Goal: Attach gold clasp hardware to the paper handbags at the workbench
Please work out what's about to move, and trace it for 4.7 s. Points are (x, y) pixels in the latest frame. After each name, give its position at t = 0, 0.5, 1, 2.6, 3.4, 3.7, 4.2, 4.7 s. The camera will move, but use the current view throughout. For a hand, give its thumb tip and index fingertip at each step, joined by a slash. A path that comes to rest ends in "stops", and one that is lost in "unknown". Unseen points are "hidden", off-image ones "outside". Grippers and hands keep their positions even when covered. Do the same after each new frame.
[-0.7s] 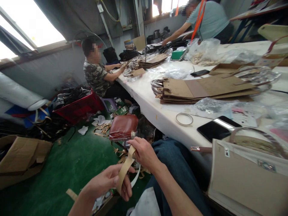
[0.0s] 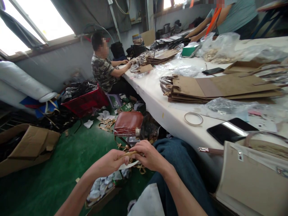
long tan tape strip: (130, 156) (130, 158) (107, 155) (126, 116) (150, 75) (133, 76) (162, 110) (251, 140)
left hand: (130, 157)/(126, 167) (130, 160)/(124, 170) (105, 146)/(106, 156) (121, 124)/(145, 95) unknown
right hand: (133, 156)/(129, 152) (132, 154)/(132, 160) (151, 131)/(148, 130) (146, 154)/(154, 134) (163, 146)/(169, 135) (158, 146)/(155, 138) (177, 152)/(177, 142) outside

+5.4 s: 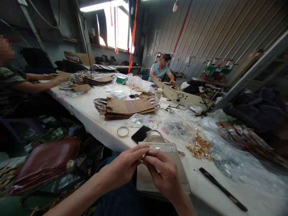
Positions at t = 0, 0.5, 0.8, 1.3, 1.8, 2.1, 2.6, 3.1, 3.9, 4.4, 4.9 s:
long tan tape strip: (142, 158) (144, 167) (147, 166) (153, 163) (153, 164) (151, 167) (157, 152) (157, 149) (154, 149) (153, 150) (150, 129)
left hand: (139, 161)/(152, 150) (141, 167)/(157, 158) (145, 168)/(146, 174) (155, 164)/(158, 157) (152, 166)/(160, 168) (150, 162)/(147, 169) (153, 154)/(151, 160) (153, 150)/(150, 153) (151, 152)/(150, 153) (152, 152)/(150, 155) (153, 131)/(149, 139)
right hand: (148, 163)/(140, 158) (151, 168)/(146, 167) (154, 168)/(149, 167) (160, 166)/(157, 164) (160, 167)/(157, 165) (163, 163)/(163, 161) (163, 151)/(164, 154) (162, 148)/(160, 151) (158, 148)/(156, 148) (156, 148)/(156, 153) (158, 149)/(155, 151)

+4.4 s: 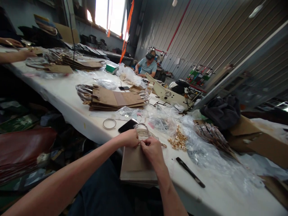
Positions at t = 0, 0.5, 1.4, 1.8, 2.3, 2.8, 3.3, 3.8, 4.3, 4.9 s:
long tan tape strip: (140, 142) (139, 123) (131, 148) (131, 151) (131, 149) (129, 157) (131, 149) (130, 156) stops
left hand: (138, 144)/(136, 147) (142, 125)/(138, 132) (133, 151)/(127, 161) (138, 162)/(134, 134) (133, 155)/(131, 152) (130, 153)/(139, 150) (129, 154)/(127, 165) (132, 148)/(135, 156) (132, 149)/(136, 156) (133, 152)/(136, 157)
right hand: (142, 141)/(141, 146) (144, 142)/(141, 143) (140, 150)/(140, 144) (138, 152)/(136, 154) (139, 151)/(139, 153) (135, 157)/(134, 160) (137, 146)/(138, 148) (134, 138)/(134, 142) (134, 138)/(134, 137) (131, 142)/(130, 147)

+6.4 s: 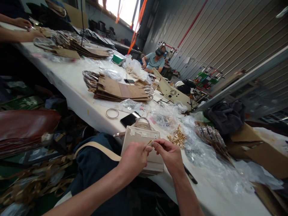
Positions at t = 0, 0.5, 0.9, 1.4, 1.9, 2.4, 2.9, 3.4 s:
long tan tape strip: (148, 146) (152, 147) (152, 149) (157, 144) (157, 142) (163, 144) (156, 143) (157, 144)
left hand: (150, 148)/(149, 160) (156, 153)/(157, 150) (153, 149)/(149, 159) (158, 148)/(159, 156) (158, 157)/(161, 154) (160, 158)/(164, 158) (157, 148)/(160, 151) (158, 150)/(161, 151)
right hand: (153, 144)/(153, 143) (156, 147)/(155, 149) (158, 146)/(157, 148) (161, 136)/(160, 138) (159, 135)/(158, 136) (164, 138)/(163, 139) (156, 134)/(156, 136) (156, 134)/(156, 136)

